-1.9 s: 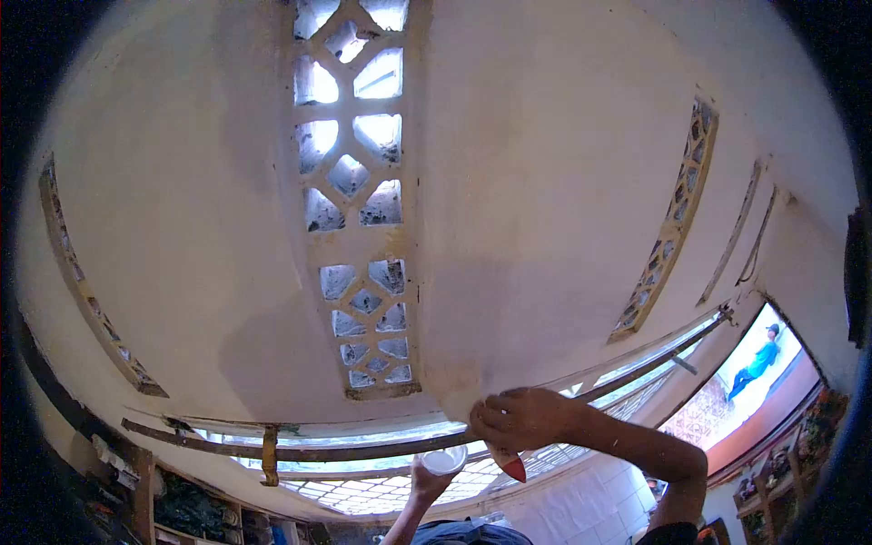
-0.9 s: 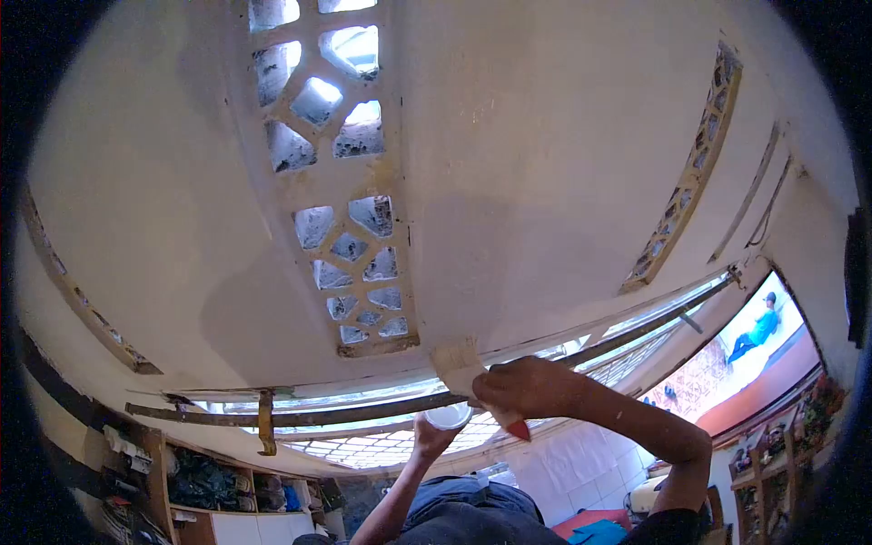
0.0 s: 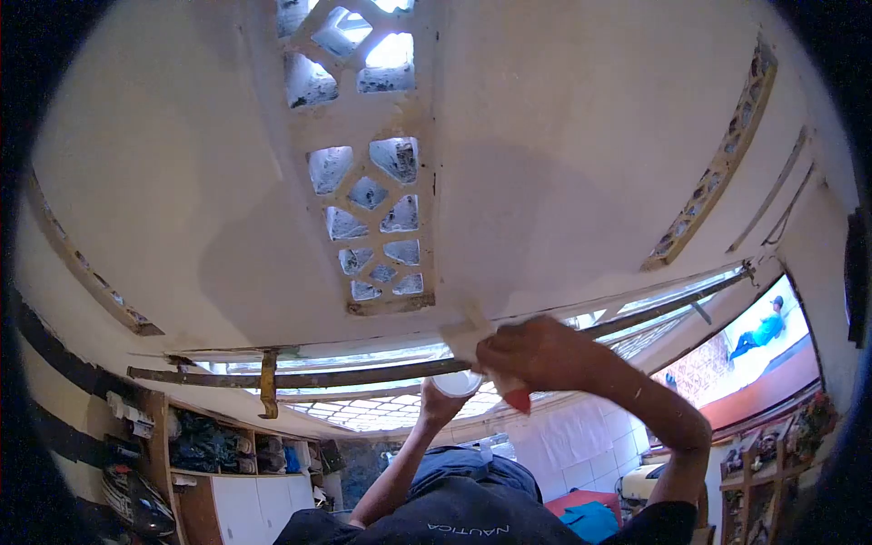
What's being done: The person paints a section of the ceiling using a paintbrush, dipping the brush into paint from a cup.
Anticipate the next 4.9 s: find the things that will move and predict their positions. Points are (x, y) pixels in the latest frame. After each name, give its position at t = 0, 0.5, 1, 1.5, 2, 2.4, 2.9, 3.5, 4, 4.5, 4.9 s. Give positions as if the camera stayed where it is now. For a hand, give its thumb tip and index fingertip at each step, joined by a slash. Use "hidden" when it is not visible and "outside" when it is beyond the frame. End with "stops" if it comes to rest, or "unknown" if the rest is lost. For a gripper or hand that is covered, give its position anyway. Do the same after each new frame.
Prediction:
wooden paintbrush with red tip: (486, 358) (515, 236) (522, 307) (495, 360) (561, 406) (594, 437) (570, 434) (577, 421) (586, 398) (571, 405) (578, 395)
clear plastic cup of white paint: (455, 377) (458, 378) (450, 374) (453, 376) (465, 400) (450, 406) (448, 415) (487, 414) (507, 408) (526, 410) (537, 408)
left hand: (479, 386)/(464, 363) (479, 389)/(464, 369) (474, 384)/(459, 367) (475, 389)/(461, 367) (481, 416)/(470, 390) (466, 422)/(456, 396) (461, 432)/(454, 406) (502, 428)/(499, 403) (522, 428)/(509, 387) (538, 423)/(520, 388) (548, 422)/(531, 386)
right hand: (502, 374)/(482, 359) (526, 259)/(518, 245) (524, 320)/(510, 287) (506, 368)/(496, 352) (575, 404)/(567, 413) (616, 438)/(601, 447) (594, 436)/(583, 428) (597, 418)/(588, 409) (589, 393)/(590, 400) (562, 399)/(572, 406) (571, 391)/(579, 399)

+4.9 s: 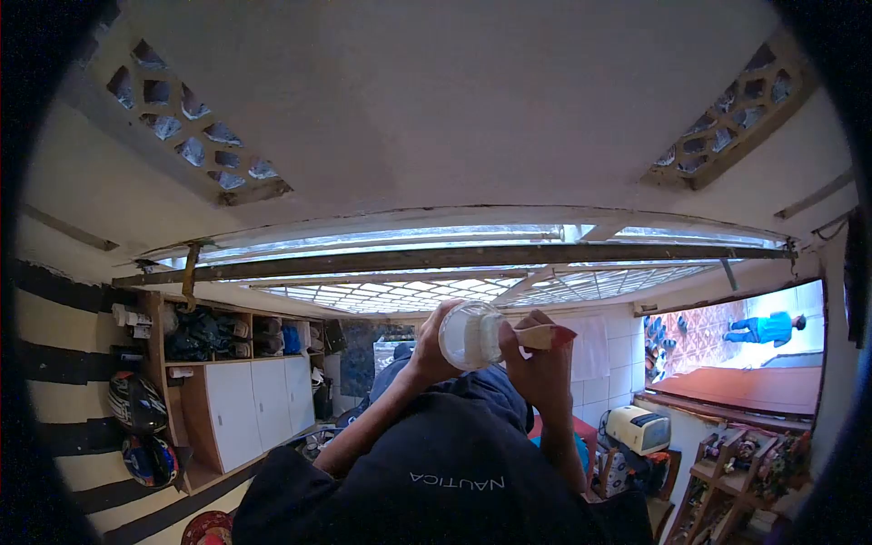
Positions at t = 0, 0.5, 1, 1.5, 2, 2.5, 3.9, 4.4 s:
wooden paintbrush with red tip: (515, 338) (506, 339) (514, 328) (482, 329) (441, 327) (425, 328) (410, 293) (388, 213)
clear plastic cup of white paint: (471, 335) (485, 334) (484, 329) (464, 329) (419, 322) (407, 319) (393, 265) (388, 261)
left hand: (485, 356)/(467, 304) (498, 351)/(484, 305) (500, 345)/(481, 301) (478, 340)/(457, 305) (439, 342)/(413, 298) (420, 334)/(399, 293) (414, 289)/(397, 249) (411, 279)/(396, 240)
right hand: (505, 330)/(516, 343) (492, 332)/(506, 333) (496, 324)/(509, 325) (460, 333)/(482, 327) (424, 331)/(433, 328) (410, 328)/(422, 332) (386, 291)/(406, 286) (381, 215)/(375, 188)

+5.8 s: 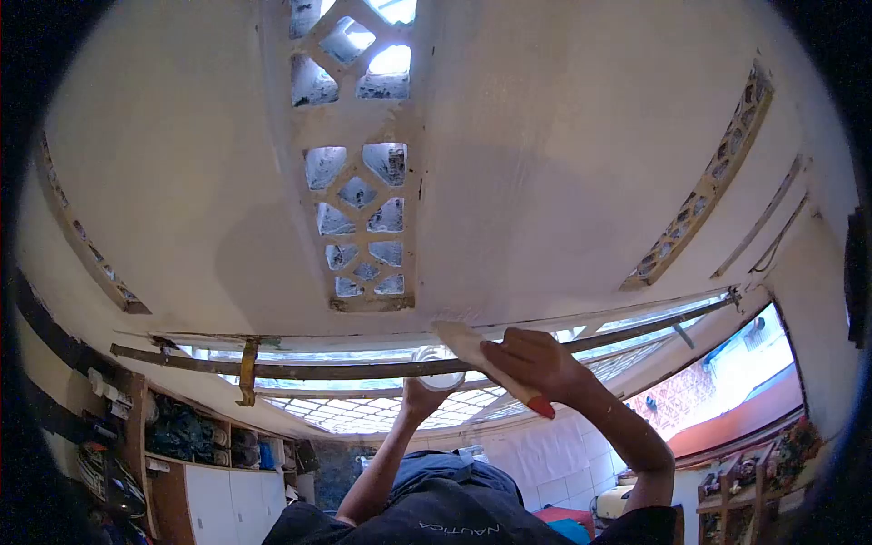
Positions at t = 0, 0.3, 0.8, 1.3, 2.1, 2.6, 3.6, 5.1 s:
wooden paintbrush with red tip: (490, 365) (499, 326) (502, 349) (518, 323) (502, 347) (504, 345) (479, 359) (499, 373)
right hand: (491, 373)/(484, 348) (503, 337)/(488, 307) (485, 354)/(488, 327) (512, 324)/(511, 294) (490, 353)/(494, 324) (492, 348)/(490, 318) (479, 364)/(470, 340) (501, 381)/(494, 353)

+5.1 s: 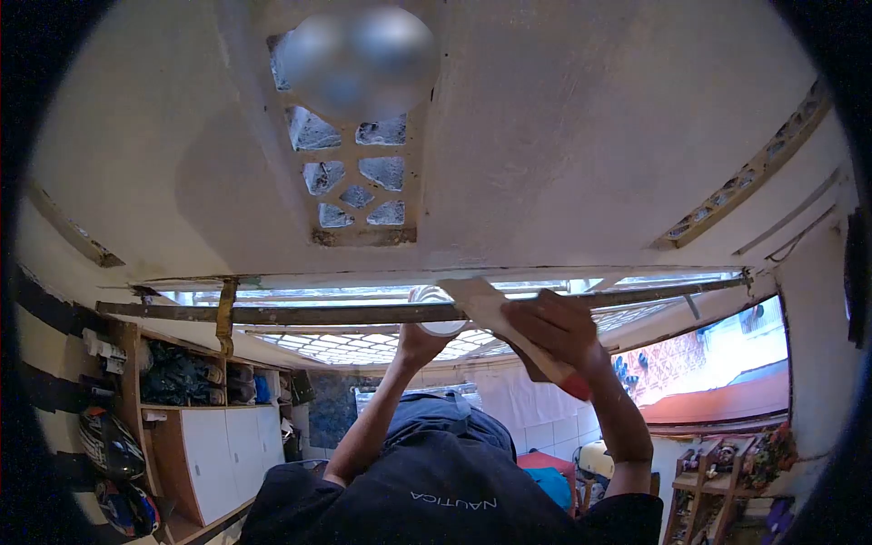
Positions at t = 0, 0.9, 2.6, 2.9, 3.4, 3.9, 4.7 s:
wooden paintbrush with red tip: (512, 331) (535, 255) (601, 128) (505, 296) (610, 92) (665, 175) (583, 241)
right hand: (514, 339)/(510, 308) (538, 264)/(521, 230) (591, 202)/(588, 165) (526, 318)/(503, 295) (585, 134)/(589, 115) (634, 164)/(635, 123) (585, 236)/(573, 206)

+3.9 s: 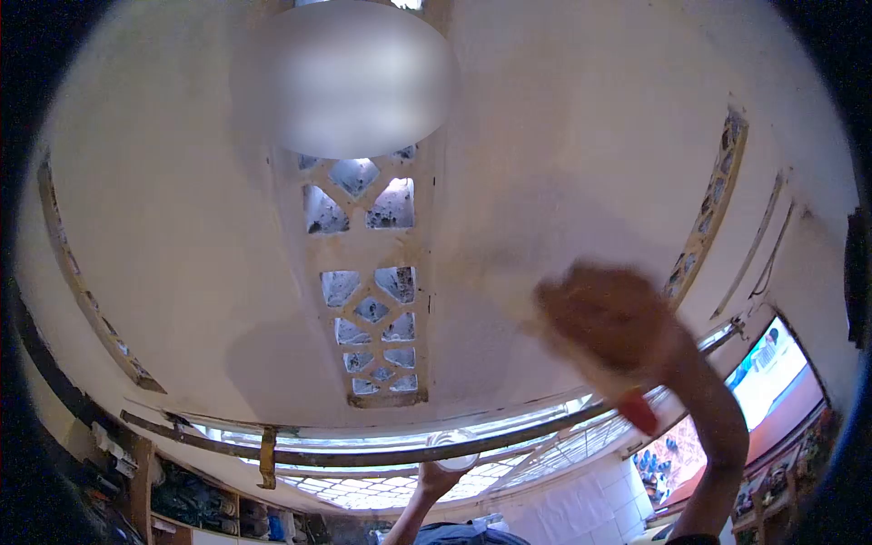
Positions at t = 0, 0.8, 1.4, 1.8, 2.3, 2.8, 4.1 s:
wooden paintbrush with red tip: (565, 341) (541, 381) (498, 441) (682, 191) (489, 442) (571, 196) (514, 421)
right hand: (546, 341)/(542, 318) (544, 377)/(529, 361) (513, 448)/(502, 437) (567, 282)/(574, 250) (507, 455)/(487, 441) (573, 236)/(572, 174) (523, 437)/(504, 415)

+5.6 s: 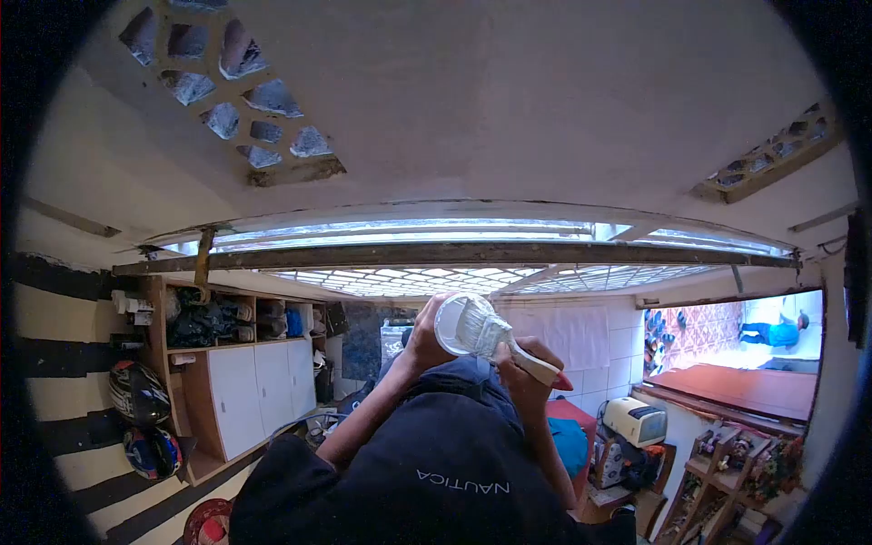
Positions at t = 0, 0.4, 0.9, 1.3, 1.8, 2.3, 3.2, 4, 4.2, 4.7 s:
wooden paintbrush with red tip: (515, 352) (526, 346) (518, 334) (517, 337) (518, 346) (518, 335) (497, 334) (474, 340) (463, 339) (464, 337)
clear plastic cup of white paint: (465, 324) (479, 330) (494, 328) (495, 328) (498, 330) (471, 326) (450, 325) (437, 310) (436, 303) (431, 297)
left hand: (475, 337)/(462, 298) (484, 338)/(473, 299) (498, 340)/(490, 301) (499, 338)/(489, 300) (503, 338)/(492, 303) (487, 339)/(464, 299) (462, 339)/(443, 304) (445, 323)/(432, 286) (446, 318)/(432, 282) (447, 317)/(430, 275)
right hand: (503, 346)/(507, 351) (513, 344)/(520, 351) (507, 332)/(510, 338) (506, 335)/(511, 338) (507, 341)/(517, 340) (509, 332)/(520, 342) (482, 332)/(491, 347) (459, 333)/(469, 345) (448, 331)/(460, 343) (447, 327)/(456, 338)

